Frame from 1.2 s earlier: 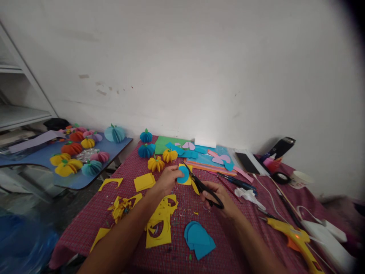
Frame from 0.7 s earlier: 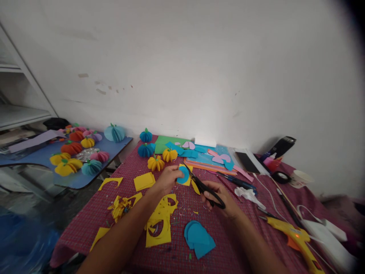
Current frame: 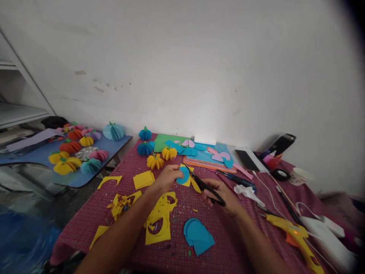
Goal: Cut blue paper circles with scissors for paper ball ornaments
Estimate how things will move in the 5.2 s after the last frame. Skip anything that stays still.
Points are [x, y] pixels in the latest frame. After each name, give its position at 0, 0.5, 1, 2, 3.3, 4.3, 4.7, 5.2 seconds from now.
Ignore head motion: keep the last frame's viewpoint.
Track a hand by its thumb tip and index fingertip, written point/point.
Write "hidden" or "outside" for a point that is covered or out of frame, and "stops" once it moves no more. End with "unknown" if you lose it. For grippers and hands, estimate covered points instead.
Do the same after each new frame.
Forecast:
black scissors: [204, 186] [205, 187] [204, 187] [208, 189] [213, 196] [221, 183] [220, 187] [224, 193]
blue paper circle: [183, 176] [183, 177] [184, 178] [184, 181] [184, 191] [182, 174] [179, 168] [177, 167]
yellow paper piece: [190, 181] [190, 183] [190, 184] [188, 189] [186, 199] [187, 201] [187, 201] [178, 200]
left hand: [184, 176]/[184, 175] [184, 178]/[185, 178] [184, 179]/[186, 179] [184, 182]/[185, 181] [184, 191]/[186, 192] [183, 176]/[182, 175] [181, 168]/[178, 168] [180, 167]/[177, 167]
right hand: [204, 192]/[199, 187] [206, 192]/[200, 187] [205, 192]/[199, 188] [208, 196]/[201, 188] [216, 203]/[207, 195] [222, 189]/[224, 184] [226, 195]/[225, 195] [181, 208]/[183, 209]

